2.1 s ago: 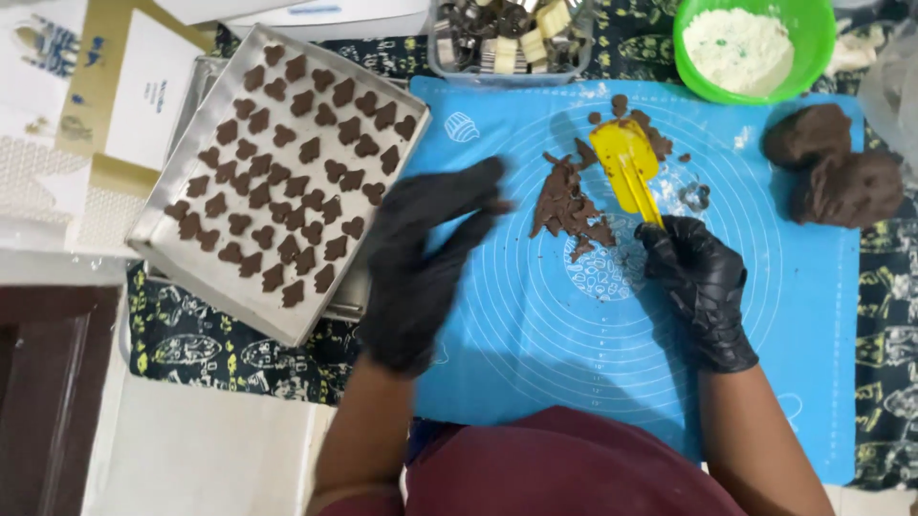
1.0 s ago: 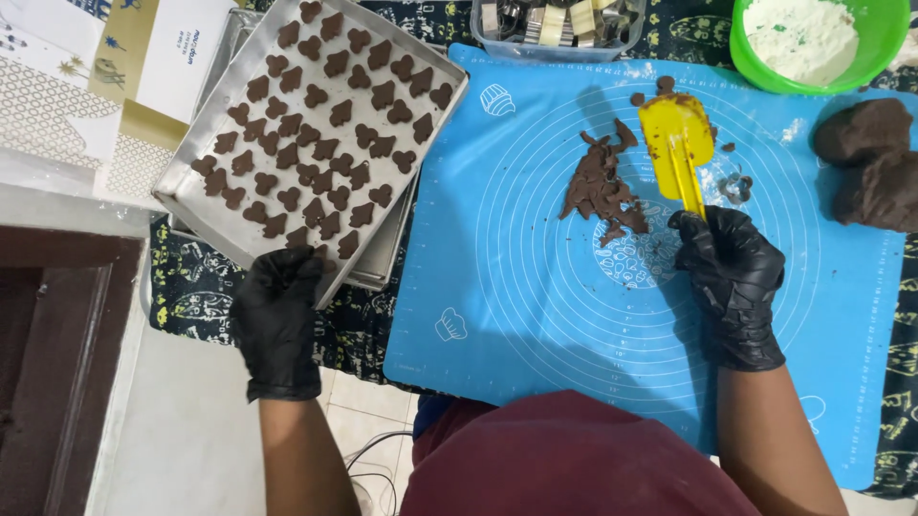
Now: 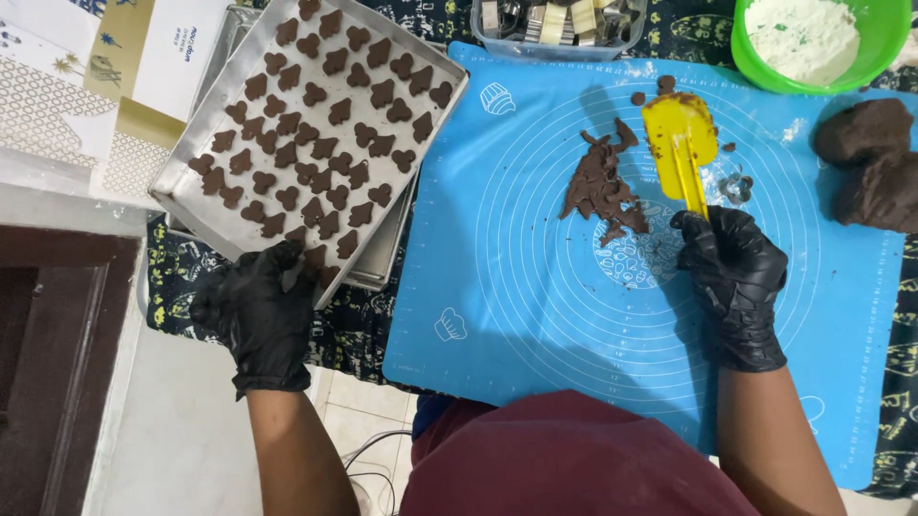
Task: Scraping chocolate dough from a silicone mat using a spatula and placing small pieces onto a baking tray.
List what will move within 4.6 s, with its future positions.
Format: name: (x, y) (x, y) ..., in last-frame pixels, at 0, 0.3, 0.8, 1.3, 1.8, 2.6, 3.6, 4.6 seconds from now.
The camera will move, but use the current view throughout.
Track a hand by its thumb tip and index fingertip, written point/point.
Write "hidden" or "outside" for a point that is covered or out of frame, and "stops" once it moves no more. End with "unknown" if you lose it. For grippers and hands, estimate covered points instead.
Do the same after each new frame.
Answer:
yellow spatula: (686, 168) (688, 167) (698, 162) (692, 165) (691, 166) (699, 159) stops
metal baking tray of cookies: (310, 145) (310, 145) (310, 145) (305, 141) (300, 146) (293, 152) (352, 157) (305, 143)
left hand: (312, 268)/(298, 247) (311, 264)/(286, 234) (172, 247)/(135, 249) (237, 246)/(249, 274) (253, 287)/(235, 254) (286, 280)/(281, 302) (441, 229)/(489, 216) (409, 213)/(443, 231)
right hand: (695, 217)/(692, 214) (699, 216)/(695, 214) (704, 218)/(703, 216) (699, 218)/(699, 214) (699, 221)/(694, 214) (706, 213)/(696, 209) (702, 225)/(716, 211) (701, 231)/(721, 204)

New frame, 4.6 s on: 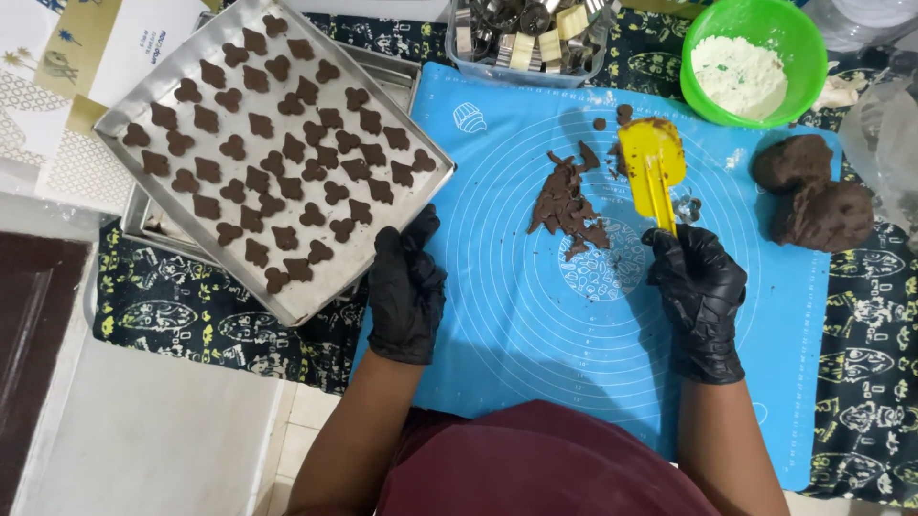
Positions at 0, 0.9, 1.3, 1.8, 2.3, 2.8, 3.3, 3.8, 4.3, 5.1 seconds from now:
yellow spatula: (657, 185) (674, 186) (631, 208) (631, 224) (639, 260) (667, 251) (636, 253) (628, 232) (624, 250) (626, 224)
left hand: (380, 231)/(413, 249) (545, 249)/(551, 217) (541, 200)/(550, 171) (561, 220)/(554, 168) (555, 214)/(543, 162) (551, 208)/(544, 161) (554, 211)/(545, 161) (558, 213)/(550, 162) (562, 214)/(546, 159) (563, 205)/(554, 160)
right hand: (657, 254)/(674, 229) (683, 237)/(672, 239) (645, 252)/(653, 236) (660, 260)/(663, 237) (673, 291)/(671, 291) (704, 298)/(711, 277) (682, 295)/(691, 273) (649, 269)/(658, 265) (666, 280)/(654, 275) (660, 272)/(696, 293)

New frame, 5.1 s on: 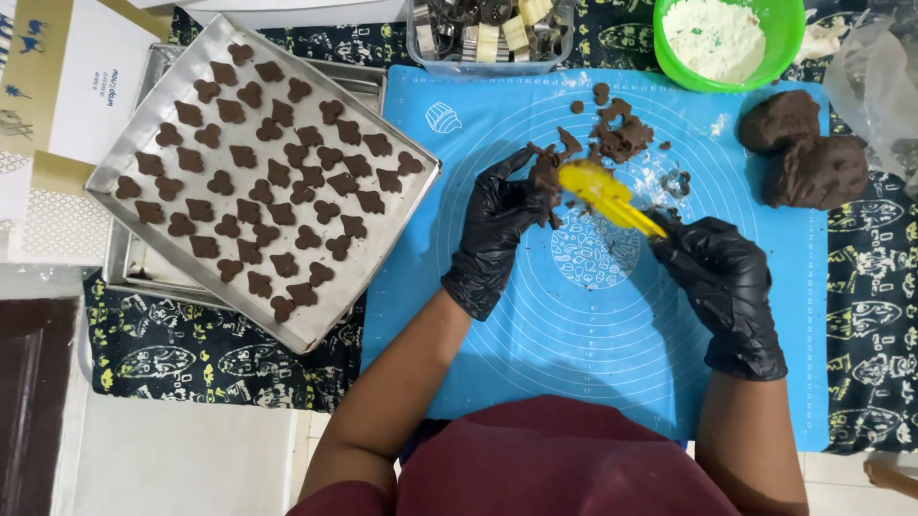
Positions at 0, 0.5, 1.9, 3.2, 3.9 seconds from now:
yellow spatula: (617, 206) (625, 202) (639, 194) stops
diamond-shaped chocolate dough cutout: (546, 181) (549, 191) hidden (395, 203) (400, 205)
left hand: (551, 194)/(535, 148) (557, 201)/(549, 146) (524, 231)/(530, 212) (360, 193)/(353, 122) (376, 208)/(401, 146)
right hand: (657, 251)/(696, 270) (671, 253)/(696, 256) (676, 237)/(679, 216) stops

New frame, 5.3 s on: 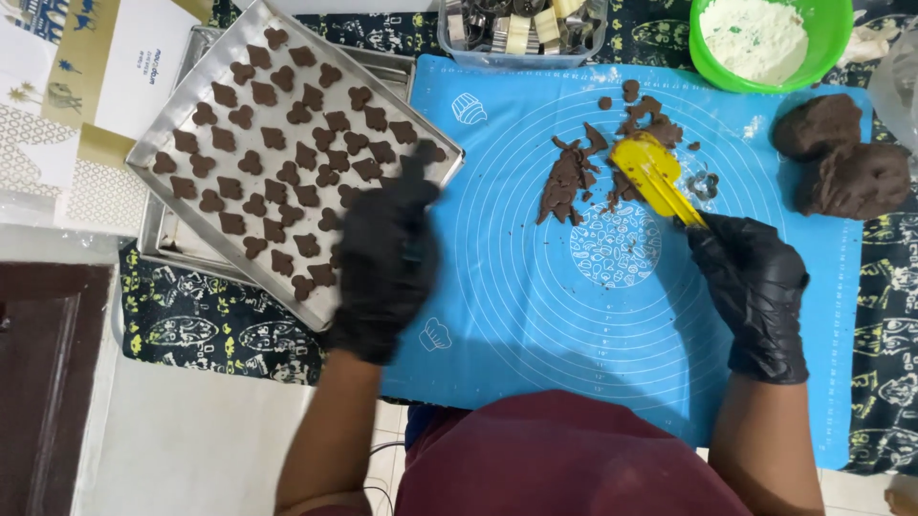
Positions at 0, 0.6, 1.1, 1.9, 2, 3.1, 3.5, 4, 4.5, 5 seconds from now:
yellow spatula: (664, 188) (616, 263) (588, 241) (612, 216) (612, 215) (627, 221) (626, 220) (623, 218) (620, 209) (667, 180)
club-shaped chocolate dough cutout: hidden hidden hidden hidden hidden hidden hidden hidden (539, 186) (374, 216)
chocolate dough scraps: (567, 182) (567, 182) (567, 182) (575, 182) (576, 183) (588, 192) (587, 191) (588, 189) (579, 166) (578, 165)
left hand: (420, 207)/(436, 195) (539, 184)/(541, 127) (522, 175)/(524, 125) (541, 177)/(518, 131) (547, 175)/(538, 139) (579, 209)/(589, 143) (579, 205)/(592, 145) (584, 212)/(576, 138) (545, 202)/(500, 112) (377, 232)/(336, 177)
right hand: (695, 232)/(696, 219) (677, 296)/(683, 294) (631, 273)/(623, 234) (648, 250)/(659, 254) (652, 247)/(678, 270) (663, 253)/(689, 266) (663, 253)/(684, 260) (665, 246)/(676, 249) (665, 252)/(662, 215) (706, 230)/(688, 222)

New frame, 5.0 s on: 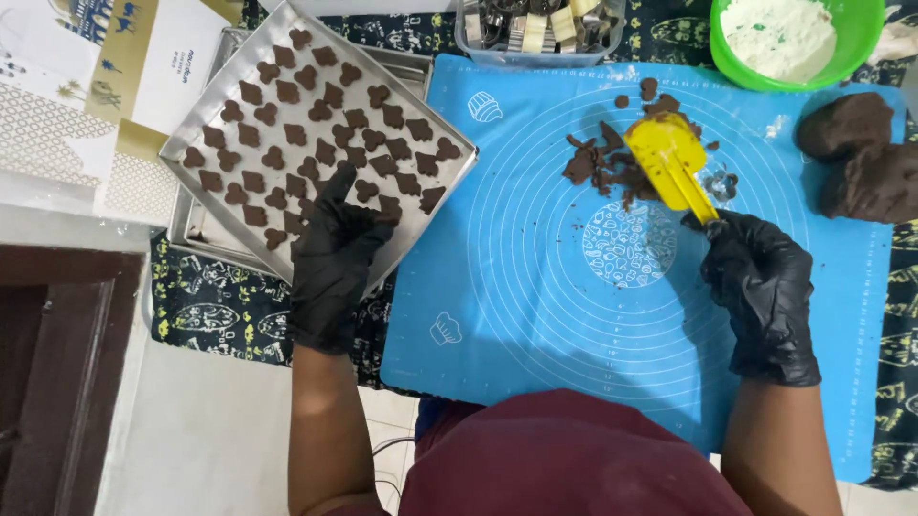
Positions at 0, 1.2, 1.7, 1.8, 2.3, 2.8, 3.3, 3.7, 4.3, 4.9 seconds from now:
yellow spatula: (681, 176) (695, 167) (608, 220) (591, 230) (602, 202) (622, 195) (637, 177) (625, 177) (625, 178) (666, 167)
club-shaped chocolate dough cutout: (389, 209) (403, 228) stops
chocolate dough scraps: (588, 163) (588, 163) (588, 163) (588, 163) (593, 162) (599, 162) (610, 143) (617, 139) (614, 149) (614, 149)
left hand: (389, 224)/(351, 170) (378, 224)/(344, 166) (362, 230)/(369, 167) (436, 213)/(438, 170) (557, 170)/(545, 129) (544, 164)/(549, 136) (557, 180)/(575, 146) (559, 184)/(577, 153) (574, 182)/(575, 146) (538, 169)/(554, 163)
right hand: (720, 228)/(702, 220) (722, 228)/(734, 196) (667, 267)/(667, 268) (641, 265)/(650, 272) (628, 258)/(649, 248) (653, 247)/(657, 227) (661, 196)/(715, 239) (661, 200)/(704, 241) (655, 192)/(716, 251) (690, 233)/(696, 204)

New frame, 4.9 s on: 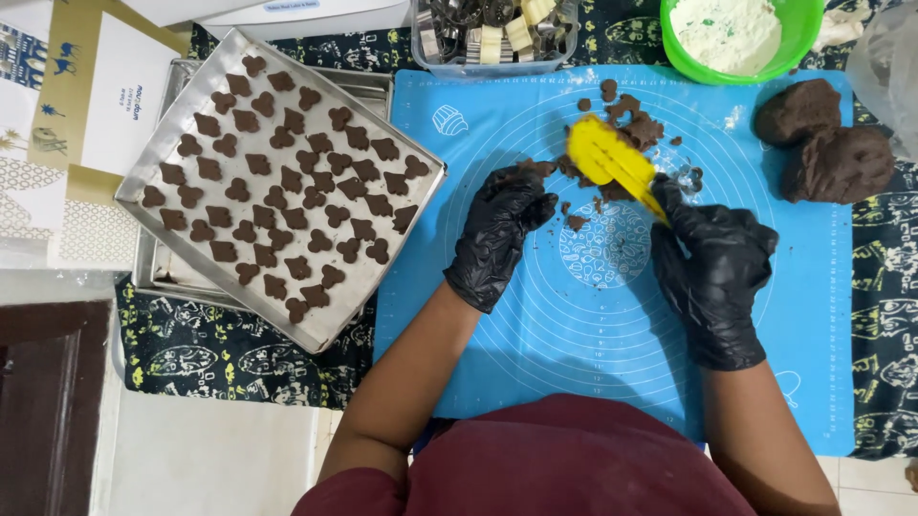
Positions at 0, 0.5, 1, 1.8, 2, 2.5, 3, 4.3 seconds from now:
small chocolate dough cutout: (535, 169) (605, 217) (617, 226) (615, 229) (613, 233) hidden hidden (344, 254)
left hand: (505, 178)/(520, 172) (594, 219)/(598, 195) (600, 239)/(601, 214) (613, 246)/(609, 223) (606, 242)/(607, 227) (612, 244)/(609, 191) (612, 230)/(607, 196) (350, 275)/(345, 261)
right hand: (657, 234)/(660, 206) (621, 243)/(611, 211) (622, 236)/(623, 220) (620, 257)/(616, 234) (618, 254)/(627, 227) (619, 255)/(625, 231) (613, 266)/(615, 233) (641, 260)/(637, 228)

